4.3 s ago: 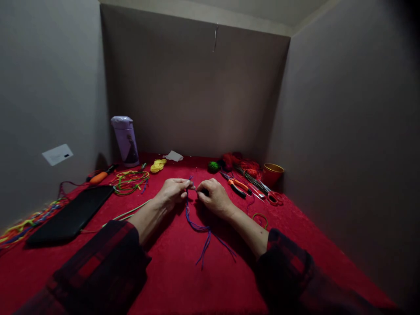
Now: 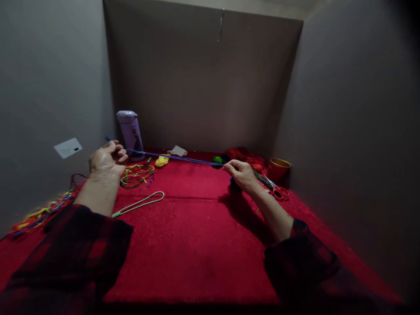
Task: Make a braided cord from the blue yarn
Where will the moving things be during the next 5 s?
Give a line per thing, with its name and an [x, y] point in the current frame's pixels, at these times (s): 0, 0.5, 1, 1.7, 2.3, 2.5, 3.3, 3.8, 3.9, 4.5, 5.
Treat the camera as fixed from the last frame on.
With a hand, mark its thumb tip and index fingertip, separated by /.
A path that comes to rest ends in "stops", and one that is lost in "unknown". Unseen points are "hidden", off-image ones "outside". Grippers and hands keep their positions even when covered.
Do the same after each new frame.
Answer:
bunch of blue yarn strands: [176, 158] [175, 170] [168, 179] [189, 183] [191, 188] [191, 185] [192, 186] [198, 185] [198, 185] [167, 179] [167, 179]
right hand: [225, 165]/[223, 170] [222, 164]/[222, 172] [210, 176]/[209, 183] [219, 172]/[218, 176] [200, 184]/[196, 172] [207, 179]/[204, 182] [207, 179]/[201, 174] [205, 183]/[204, 187] stops

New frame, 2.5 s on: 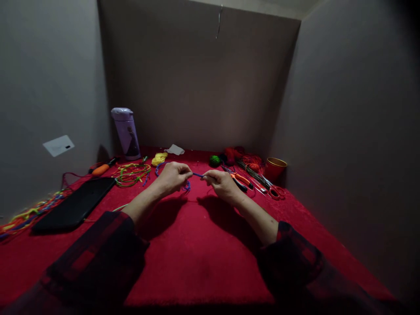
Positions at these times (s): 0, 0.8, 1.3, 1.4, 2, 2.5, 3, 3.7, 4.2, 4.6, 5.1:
bunch of blue yarn strands: [188, 185] [189, 185] [196, 184] [195, 184] [163, 178] stops
red-handled scissors: [274, 191] [274, 191] [274, 191] [274, 191] [274, 191] [274, 191] [274, 191] [274, 191] [264, 186] [256, 182] [215, 206]
left hand: [194, 174]/[194, 180] [194, 183]/[193, 189] [195, 185]/[195, 191] [194, 185]/[194, 191] [198, 182]/[205, 183] [201, 186]/[201, 190] stops
right hand: [205, 178]/[201, 181] [205, 178]/[198, 173] [202, 183]/[201, 186] [204, 182]/[203, 186] [205, 184]/[203, 186] [205, 183]/[203, 184] [211, 180]/[206, 181] [267, 178]/[262, 180] [278, 189]/[277, 186] [255, 186]/[252, 179] [210, 207]/[214, 209]

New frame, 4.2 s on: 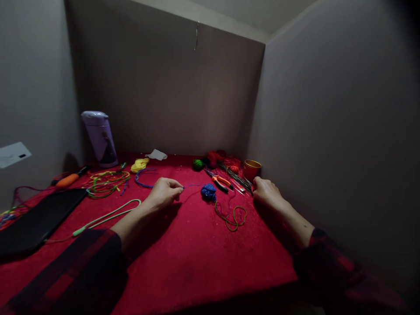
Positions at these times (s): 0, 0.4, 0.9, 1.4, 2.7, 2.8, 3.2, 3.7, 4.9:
red-handled scissors: [241, 188] [234, 185] [197, 211] [195, 206] [196, 203] [196, 204] [217, 191] hidden [256, 200]
left hand: [184, 190]/[184, 194] [183, 190]/[184, 193] [184, 188]/[184, 192] [188, 189]/[185, 195] [189, 191]/[187, 194] [189, 191]/[188, 194] [187, 188]/[185, 192] [186, 185]/[183, 189] [185, 182]/[184, 185]
right hand: [254, 189]/[254, 186] [233, 188]/[232, 181] [192, 212]/[196, 214] [189, 207]/[193, 206] [192, 202]/[194, 205] [192, 203]/[194, 205] [214, 195]/[214, 192] [254, 193]/[251, 194] [195, 183]/[188, 174]

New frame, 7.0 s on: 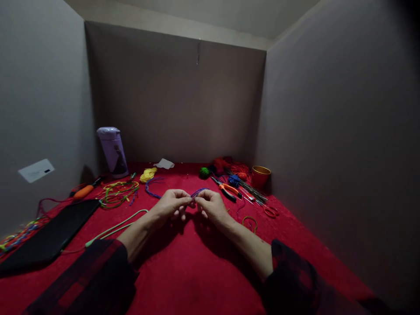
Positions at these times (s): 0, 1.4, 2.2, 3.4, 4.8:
bunch of blue yarn strands: [154, 195] [148, 199] [167, 193] [162, 200] [157, 201]
right hand: [196, 199]/[197, 202] [233, 175]/[231, 174] [217, 181]/[216, 181] [231, 177]/[233, 179] [213, 184]/[210, 188]

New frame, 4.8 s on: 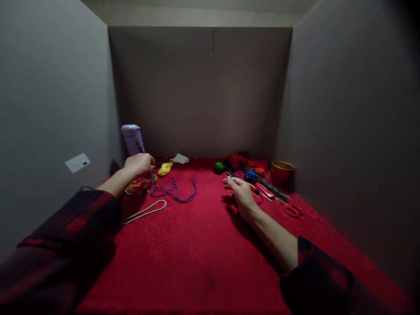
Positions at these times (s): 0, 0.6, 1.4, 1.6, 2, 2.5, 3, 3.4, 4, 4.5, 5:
left hand: [160, 164]/[157, 163] [199, 186]/[195, 187] [216, 190]/[212, 192] [216, 193]/[216, 196] [217, 191]/[217, 193] [213, 185]/[211, 189] [213, 186]/[212, 190] [213, 186]/[212, 189] [211, 188]/[210, 191] stops
right hand: [227, 177]/[224, 182] [221, 182]/[218, 188] [216, 184]/[214, 184] [217, 184]/[216, 185] [216, 185]/[216, 188] [215, 187]/[215, 185] [215, 186]/[215, 187] [217, 186]/[216, 188] [214, 189]/[213, 187] [213, 188]/[213, 188] [215, 185]/[217, 189]

